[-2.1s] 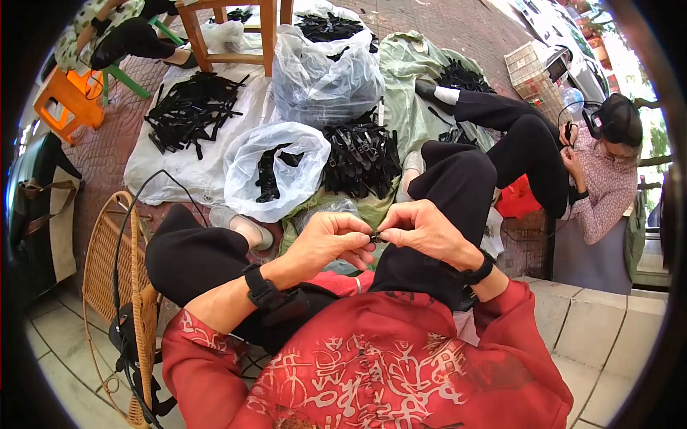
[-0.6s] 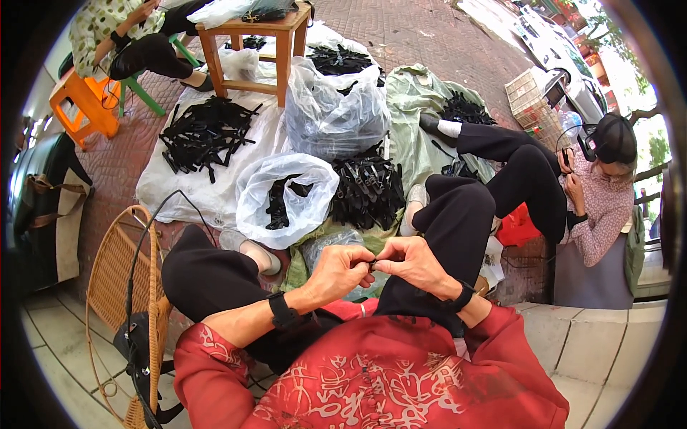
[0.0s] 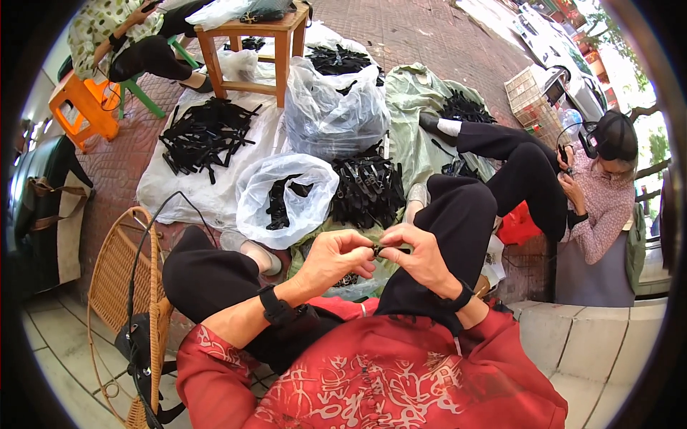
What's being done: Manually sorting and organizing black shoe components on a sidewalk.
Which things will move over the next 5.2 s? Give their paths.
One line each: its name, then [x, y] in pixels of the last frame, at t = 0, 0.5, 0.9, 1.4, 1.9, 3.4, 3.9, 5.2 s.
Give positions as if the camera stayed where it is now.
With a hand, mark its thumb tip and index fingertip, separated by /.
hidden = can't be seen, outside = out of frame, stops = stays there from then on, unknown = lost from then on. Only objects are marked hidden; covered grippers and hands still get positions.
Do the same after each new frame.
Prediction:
black shoe strap with buckle: [378, 250] [378, 245] [379, 260] [393, 265] [409, 283] [379, 231] [369, 237] [374, 265]
left hand: [368, 249]/[373, 247] [365, 237]/[372, 242] [379, 271]/[389, 249] [389, 278]/[383, 260] [390, 292]/[381, 298] [371, 252]/[377, 253] [373, 246]/[379, 246] [376, 255]/[379, 258]
right hand: [382, 250]/[386, 243] [385, 249]/[390, 243] [388, 255]/[388, 252] [389, 265]/[388, 257] [396, 274]/[400, 280] [394, 241]/[386, 233] [388, 239]/[387, 243] [383, 266]/[385, 267]

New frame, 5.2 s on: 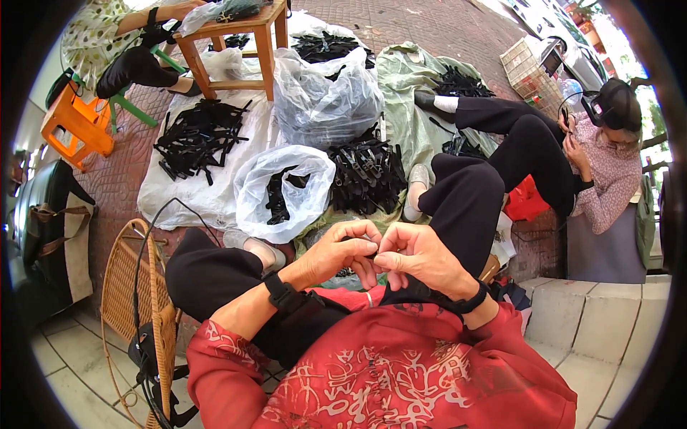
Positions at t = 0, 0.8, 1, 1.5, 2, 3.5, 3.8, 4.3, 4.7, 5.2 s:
black shoe strap with buckle: [372, 255] [381, 258] [381, 257] [386, 262] [385, 275] [372, 239] [371, 240] [375, 243] [366, 251] [366, 248]
left hand: [374, 244]/[379, 247] [375, 245]/[380, 249] [375, 246]/[378, 249] [385, 249]/[382, 254] [387, 260]/[384, 266] [372, 247]/[373, 239] [374, 246]/[373, 243] [374, 246]/[377, 244] [360, 252]/[359, 251] [363, 253]/[361, 258]
right hand: [381, 255]/[384, 256] [395, 257]/[395, 252] [394, 256]/[397, 252] [390, 267]/[396, 255] [390, 284]/[398, 266] [377, 237]/[376, 246] [375, 237]/[376, 245] [380, 232]/[381, 239] [372, 238]/[373, 248] [369, 247]/[375, 247]

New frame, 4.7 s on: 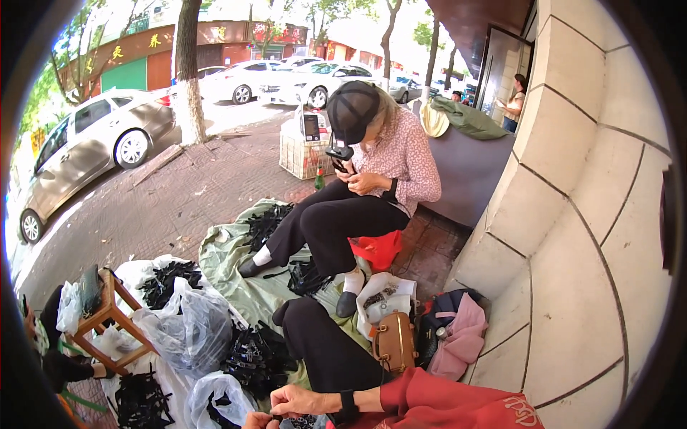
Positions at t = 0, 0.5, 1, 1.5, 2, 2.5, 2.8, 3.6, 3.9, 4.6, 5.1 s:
black shoe strap with buckle: [277, 417] [276, 416] [281, 412] [281, 414] [298, 410] [291, 400] [292, 401] [287, 409] [298, 406] [270, 393] [266, 353]
left hand: [275, 421]/[274, 420] [277, 420]/[281, 422] [283, 417]/[287, 417] [272, 420]/[279, 427] [294, 415]/[297, 413] [286, 407]/[292, 409] [290, 407]/[292, 413] [286, 410]/[289, 407] [297, 413]/[298, 408] [268, 397]/[274, 400] outside
right hand: [270, 409]/[280, 412] [273, 415]/[281, 410] [276, 409]/[289, 404] [285, 414]/[293, 417] [303, 410]/[304, 407] [296, 402]/[298, 404] [293, 393]/[295, 399] [291, 414]/[298, 407] [298, 405]/[308, 405] [270, 390]/[278, 391] [263, 354]/[268, 353]

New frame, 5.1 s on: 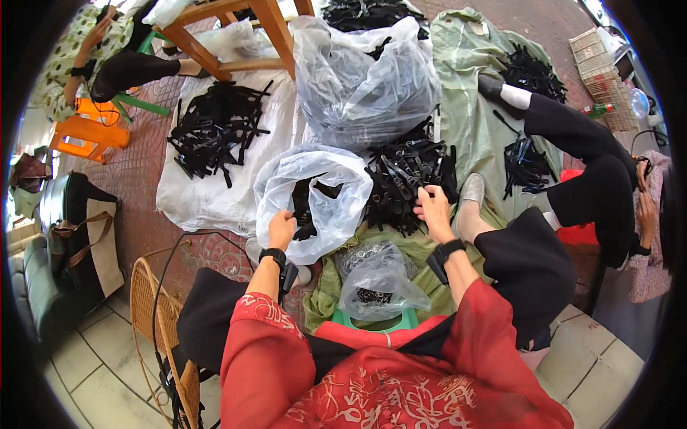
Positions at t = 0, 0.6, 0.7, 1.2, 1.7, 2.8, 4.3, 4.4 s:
black shoe strap: hidden hidden hidden hidden [292, 223] [356, 240] [383, 280] [382, 280]
small metal buckle: hidden hidden hidden hidden hidden [364, 272] [402, 266] [400, 266]
left hand: [293, 218]/[290, 214] [301, 237]/[297, 233] [299, 227]/[297, 228] [292, 212]/[289, 205] [288, 223]/[289, 231] [363, 256]/[367, 250] [368, 291]/[377, 272] [368, 292]/[378, 274]
right hand: [420, 190]/[424, 190] [363, 301]/[358, 298] [366, 295]/[362, 293] [358, 281]/[358, 279] [354, 300]/[355, 294] [375, 276]/[368, 269] [412, 273]/[410, 258] [413, 273]/[409, 258]

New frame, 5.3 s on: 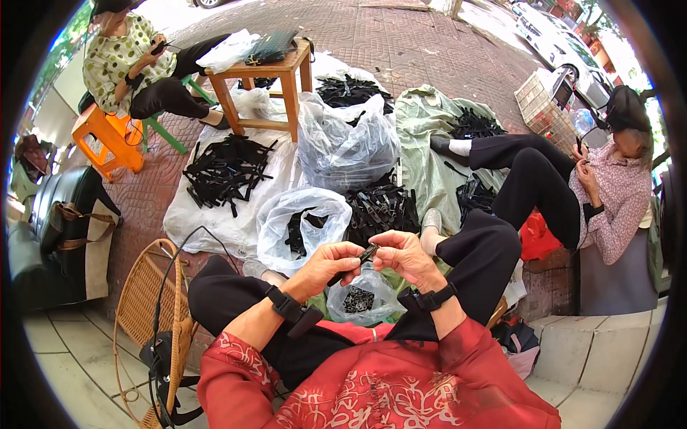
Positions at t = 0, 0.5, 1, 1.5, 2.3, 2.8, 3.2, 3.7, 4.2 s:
black shoe strap: [353, 265] [354, 272] [361, 264] [364, 258] [358, 264] [376, 267] [375, 271] [378, 272] [380, 279]
small metal buckle: [372, 250] [376, 259] hidden hidden hidden hidden [375, 271] [380, 271] hidden
left hand: [358, 259]/[366, 255] [359, 268]/[365, 265] [357, 266]/[353, 262] [354, 262]/[356, 258] [357, 266]/[351, 270] [365, 267]/[360, 276] [360, 270]/[363, 275] [363, 273]/[364, 279] [371, 279]/[369, 284]
right hand: [381, 249]/[374, 239] [382, 261]/[376, 251] [363, 268]/[361, 260] [361, 264]/[362, 252] [358, 270]/[360, 261] [376, 275]/[374, 262] [378, 281]/[374, 263] [380, 281]/[376, 265] [379, 290]/[373, 273]

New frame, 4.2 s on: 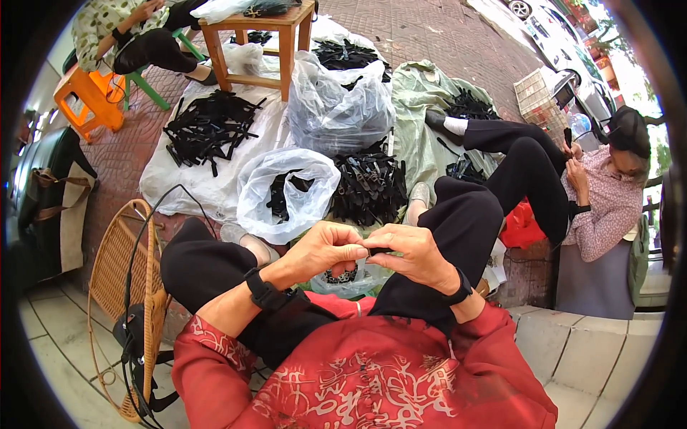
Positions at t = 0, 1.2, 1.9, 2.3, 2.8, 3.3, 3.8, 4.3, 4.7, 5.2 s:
black shoe strap: [375, 251] [382, 261] [375, 257] [373, 255] [359, 264] [372, 263] [360, 260] [376, 273] stops
small metal buckle: hidden [376, 262] [369, 256] [369, 254] [366, 258] [362, 262] [363, 267] [364, 272] [366, 272] [371, 272]
left hand: [366, 250]/[362, 256] [355, 265]/[363, 264] [365, 259]/[366, 259] [360, 253]/[364, 253] [355, 261]/[358, 265] [354, 261]/[357, 265] [350, 255]/[352, 255] [359, 273]/[356, 275] [360, 272]/[359, 276] [357, 270]/[362, 273]
right hand: [372, 263]/[368, 244] [379, 273]/[378, 251] [378, 261]/[375, 247] [379, 261]/[375, 245] [367, 269]/[367, 259] [369, 272]/[369, 255] [364, 268]/[367, 256] [370, 281]/[368, 264] [374, 282]/[372, 264] [379, 280]/[377, 264]

